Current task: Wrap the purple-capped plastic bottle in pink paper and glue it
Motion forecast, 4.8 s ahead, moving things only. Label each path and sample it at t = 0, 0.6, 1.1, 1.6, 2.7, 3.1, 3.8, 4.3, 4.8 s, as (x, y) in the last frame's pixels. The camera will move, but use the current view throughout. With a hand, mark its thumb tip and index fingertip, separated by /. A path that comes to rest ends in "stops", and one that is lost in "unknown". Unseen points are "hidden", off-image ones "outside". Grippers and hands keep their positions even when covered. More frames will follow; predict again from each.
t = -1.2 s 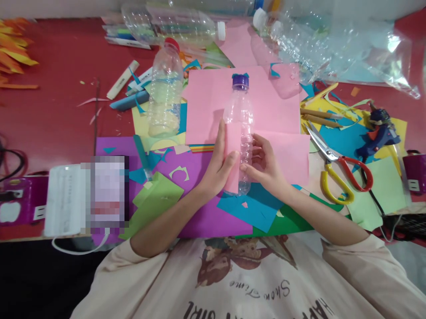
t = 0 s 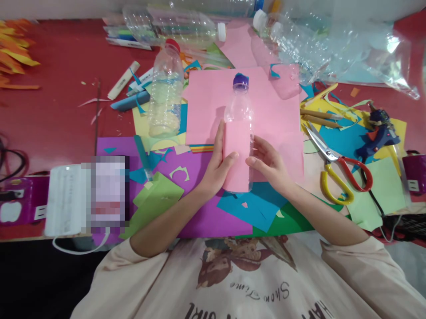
clear plastic bottle with purple cap: (238, 134) (239, 132) (238, 130) (238, 131) (228, 128) (226, 128) (225, 128) (224, 128) (220, 126)
pink paper strip: (245, 157) (243, 157) (242, 156) (242, 156) (238, 155) (235, 158) stops
left hand: (236, 153)/(225, 121) (239, 155)/(228, 121) (236, 154)/(227, 122) (237, 154)/(225, 121) (228, 146)/(230, 135) (230, 149)/(225, 132) (219, 141)/(231, 138) (218, 145)/(230, 140) (219, 141)/(226, 140)
right hand: (246, 158)/(246, 135) (251, 155)/(249, 133) (242, 164)/(246, 130) (243, 163)/(245, 130) (249, 160)/(239, 137) (249, 167)/(239, 142) (244, 168)/(239, 137) (244, 171)/(237, 142) (252, 156)/(263, 121)

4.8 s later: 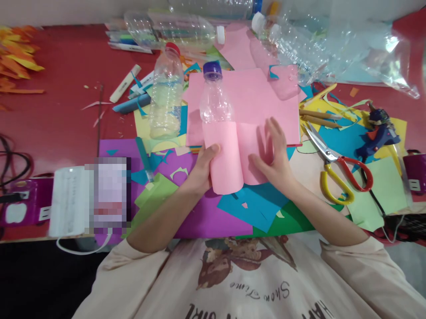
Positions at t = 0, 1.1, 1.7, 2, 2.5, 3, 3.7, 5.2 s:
clear plastic bottle with purple cap: (220, 128) (235, 141) (242, 140) (240, 141) (233, 138) (229, 134) (226, 130) (233, 134)
pink paper strip: (233, 156) (245, 165) (249, 164) (247, 165) (242, 162) (235, 160) (235, 158) (239, 162)
left hand: (218, 142)/(225, 141) (231, 150)/(240, 143) (238, 155)/(240, 136) (241, 155)/(242, 144) (234, 153)/(233, 139) (237, 153)/(230, 136) (229, 153)/(234, 143) (238, 156)/(237, 144)
right hand: (252, 156)/(262, 122) (256, 156)/(249, 157) (263, 149)/(256, 150) (256, 153)/(258, 162) (258, 149)/(260, 145) (242, 168)/(242, 144) (243, 167)/(243, 145) (256, 154)/(268, 165)

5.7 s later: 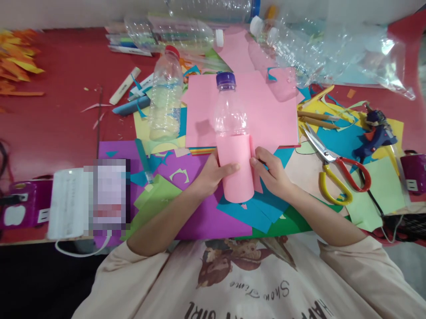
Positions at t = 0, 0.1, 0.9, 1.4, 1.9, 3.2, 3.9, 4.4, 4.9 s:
clear plastic bottle with purple cap: (233, 137) (233, 138) (234, 142) (231, 141) (221, 134) (220, 134) (219, 134) hidden hidden
pink paper strip: (238, 167) (237, 168) (237, 171) (235, 166) (229, 161) (228, 160) (227, 159) hidden hidden
blue hot glue gun: (378, 134) (378, 134) (378, 134) (378, 134) (378, 134) (417, 160) (319, 142) (300, 148) (347, 132)
left hand: (241, 166)/(238, 151) (242, 166)/(237, 151) (242, 167)/(242, 155) (238, 159)/(240, 151) (225, 151)/(226, 149) (227, 150)/(225, 136) (221, 150)/(224, 147) unknown
right hand: (251, 158)/(261, 170) (250, 158)/(261, 170) (252, 159)/(263, 174) (245, 160)/(255, 168) (254, 149)/(258, 149) (408, 144)/(407, 149) (311, 151)/(310, 158) (290, 158)/(284, 167) (333, 137)/(326, 137)

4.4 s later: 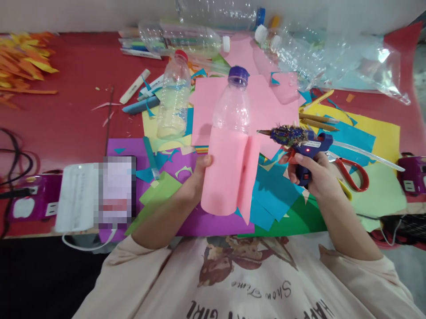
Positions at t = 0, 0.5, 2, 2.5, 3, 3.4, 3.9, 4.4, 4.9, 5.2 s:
clear plastic bottle with purple cap: hidden hidden (230, 132) (229, 131) (227, 128) (224, 126) (221, 124) (217, 122) (214, 119) (212, 118)
pink paper strip: hidden hidden (234, 160) (234, 160) (233, 158) (231, 156) (229, 154) (227, 151) (224, 149) (222, 146)
blue hot glue gun: (303, 144) (346, 129) (296, 140) (295, 140) (294, 141) (292, 142) (288, 143) (287, 145) (285, 147) (284, 148)
right hand: (292, 155)/(287, 164) (333, 137)/(326, 136) (283, 147)/(286, 158) (282, 147)/(288, 156) unknown

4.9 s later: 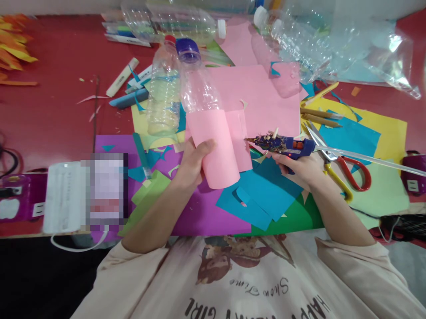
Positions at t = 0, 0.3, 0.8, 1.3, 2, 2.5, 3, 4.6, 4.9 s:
clear plastic bottle with purple cap: (207, 114) (204, 113) (199, 110) (193, 107) (181, 102) (181, 102) (196, 109) (200, 114) (202, 115)
pink paper strip: (218, 147) (216, 145) (213, 142) (209, 140) (202, 134) (202, 134) (212, 141) (215, 144) (216, 145)
blue hot glue gun: (284, 146) (283, 147) (280, 150) (278, 152) (277, 154) (277, 154) (277, 152) (405, 145) (385, 145)
left hand: (214, 139)/(216, 132) (213, 138)/(213, 129) (208, 134)/(206, 130) (201, 130)/(202, 129) (192, 127)/(193, 126) (193, 127)/(190, 122) (204, 132)/(204, 132) (207, 136)/(205, 132) (209, 136)/(207, 133)
right hand: (274, 157)/(281, 170) (271, 155)/(285, 171) (267, 158)/(287, 174) (267, 161)/(286, 176) (267, 164)/(279, 171) (267, 164)/(278, 171) (267, 162)/(281, 171) (401, 139)/(395, 152) (400, 138)/(398, 145)

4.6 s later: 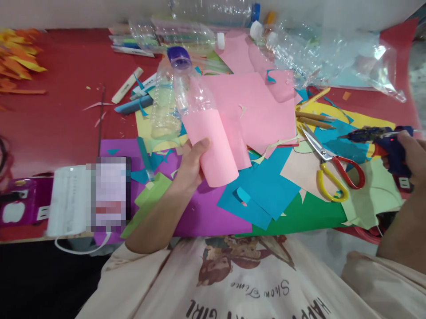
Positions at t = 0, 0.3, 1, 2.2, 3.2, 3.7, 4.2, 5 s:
clear plastic bottle with purple cap: (202, 118) (204, 119) (219, 128) (229, 135) (233, 141) (235, 145) (212, 128) (232, 137)
pink paper strip: (216, 145) (217, 146) (227, 153) (233, 162) (227, 164) (233, 170) (223, 152) (240, 160)
blue hot glue gun: (387, 142) (371, 143) stops
left hand: (209, 138)/(206, 134) (211, 138)/(208, 135) (223, 145)/(219, 133) (236, 153)/(235, 146) unknown
right hand: (390, 138)/(386, 151) (389, 137)/(388, 144) (255, 150)/(256, 158) (251, 163)/(255, 170) (254, 170)/(234, 161) (262, 159)/(248, 141) (250, 164)/(246, 159) (239, 174)/(244, 146)

